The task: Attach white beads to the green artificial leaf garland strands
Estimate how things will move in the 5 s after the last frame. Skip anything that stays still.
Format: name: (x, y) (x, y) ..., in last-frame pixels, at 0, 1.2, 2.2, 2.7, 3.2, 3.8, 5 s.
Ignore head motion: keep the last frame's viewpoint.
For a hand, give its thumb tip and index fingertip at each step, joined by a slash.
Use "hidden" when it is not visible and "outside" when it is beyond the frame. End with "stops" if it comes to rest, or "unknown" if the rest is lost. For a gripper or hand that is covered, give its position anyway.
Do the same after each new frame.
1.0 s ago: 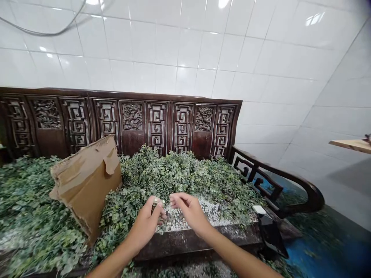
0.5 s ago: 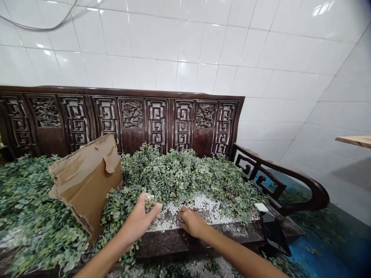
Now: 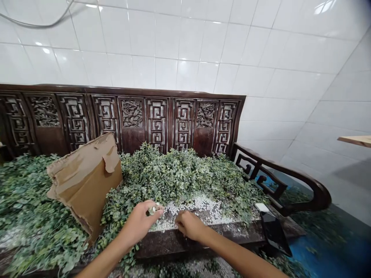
green artificial leaf sprig: (154, 209) (157, 209) (157, 208) (157, 209) (156, 209) (156, 213) (156, 226)
left hand: (165, 209)/(165, 211) (166, 205)/(164, 213) (166, 203)/(165, 213) (166, 202)/(165, 214) (166, 202)/(165, 213) (168, 210)/(165, 219) (164, 229)/(161, 236)
right hand: (181, 225)/(178, 229) (165, 205)/(166, 204) (166, 204)/(166, 207) (167, 206)/(167, 208) (166, 208)/(168, 209) (169, 212)/(165, 212) (165, 227)/(164, 226)

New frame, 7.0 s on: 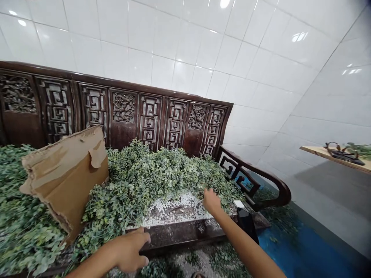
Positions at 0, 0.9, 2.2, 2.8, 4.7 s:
green artificial leaf sprig: hidden (159, 207) hidden hidden (150, 253)
left hand: (146, 261)/(149, 246) (152, 212)/(155, 215) unknown
right hand: (202, 197)/(205, 193) (159, 205)/(157, 209) (171, 218)/(169, 219) (166, 226)/(164, 226) (173, 208)/(171, 211)

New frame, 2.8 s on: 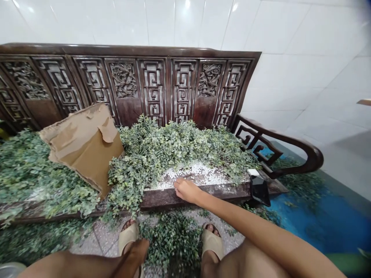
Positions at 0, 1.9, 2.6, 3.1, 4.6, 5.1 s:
green artificial leaf sprig: hidden (165, 208) (166, 177) (169, 180) (160, 188) (160, 188)
small white bead: hidden hidden (174, 170) (171, 168) (163, 174) (163, 175)
left hand: (158, 258)/(159, 249) (168, 208)/(167, 210) (172, 167)/(171, 171) (167, 178)/(170, 176) (165, 178)/(158, 191) (165, 176)/(158, 190)
right hand: (178, 190)/(176, 190) (182, 175)/(181, 178) (174, 178)/(174, 180) (171, 170)/(171, 168) (163, 175)/(161, 180) (164, 173)/(160, 178)

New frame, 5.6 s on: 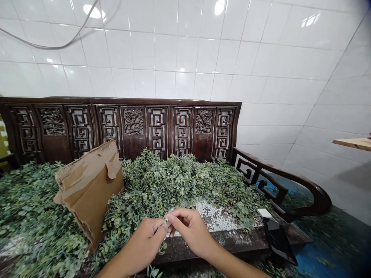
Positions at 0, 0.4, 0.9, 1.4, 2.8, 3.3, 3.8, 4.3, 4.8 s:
green artificial leaf sprig: (163, 236) (163, 236) (163, 236) (162, 236) (158, 244) (159, 243) (159, 242) (160, 221) (160, 220)
small white bead: (166, 218) (166, 217) (165, 218) (164, 218) (164, 218) (162, 214) (160, 210) (158, 207) (158, 210)
left hand: (168, 221)/(161, 239) (168, 219)/(159, 238) (168, 221)/(159, 239) (167, 222)/(156, 236) (164, 219)/(161, 239) (165, 218)/(161, 237) (164, 217)/(160, 238) (169, 220)/(166, 216) (171, 228)/(169, 216)
right hand: (168, 217)/(164, 222) (168, 215)/(164, 221) (167, 218)/(162, 222) (166, 219)/(164, 226) (167, 218)/(164, 224) (166, 214)/(164, 224) (164, 214)/(163, 228) (174, 218)/(171, 220) (178, 232)/(174, 233)

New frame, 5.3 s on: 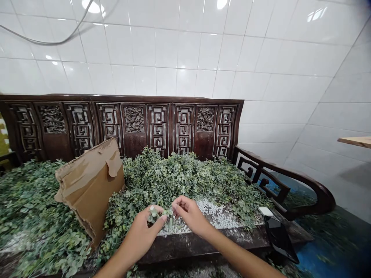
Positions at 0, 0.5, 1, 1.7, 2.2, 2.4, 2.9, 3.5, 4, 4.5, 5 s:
green artificial leaf sprig: (159, 215) (160, 215) (159, 218) (158, 219) (158, 218) (158, 219) (158, 219) (159, 221) (157, 214) (167, 225) (158, 211)
left hand: (166, 213)/(165, 215) (167, 206)/(166, 213) (164, 206)/(163, 215) (160, 208)/(159, 214) (160, 208)/(158, 215) (160, 208)/(159, 215) (160, 208)/(159, 217) (160, 210)/(160, 217) (168, 213)/(160, 211) (169, 232)/(162, 231) (160, 213)/(159, 213)
right hand: (173, 203)/(172, 209) (168, 210)/(169, 210) (165, 211)/(165, 210) (166, 207)/(163, 210) (166, 206)/(163, 211) (166, 207)/(164, 211) (167, 206)/(163, 210) (163, 210)/(161, 213) (172, 235)/(168, 227) (174, 227)/(170, 229) (171, 209)/(171, 214)

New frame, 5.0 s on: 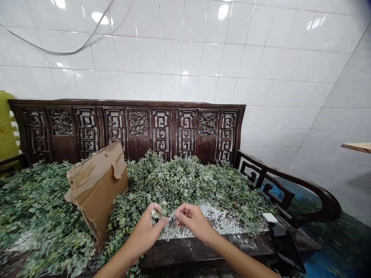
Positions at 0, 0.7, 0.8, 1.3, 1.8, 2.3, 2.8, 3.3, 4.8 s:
green artificial leaf sprig: (162, 213) (168, 224) (165, 221) (162, 218) (161, 217) (160, 217) (160, 222) hidden hidden
left hand: (164, 215)/(162, 215) (177, 224)/(178, 220) (174, 218)/(176, 220) (170, 211)/(171, 223) (170, 211)/(168, 225) (169, 210)/(167, 224) (171, 223)/(168, 233) outside/(166, 251) (171, 233)/(169, 231)
right hand: (174, 212)/(174, 217) (172, 208)/(174, 214) (172, 207)/(173, 213) (173, 209)/(169, 208) (172, 209)/(170, 214) (171, 210)/(169, 215) (177, 201)/(175, 206) unknown

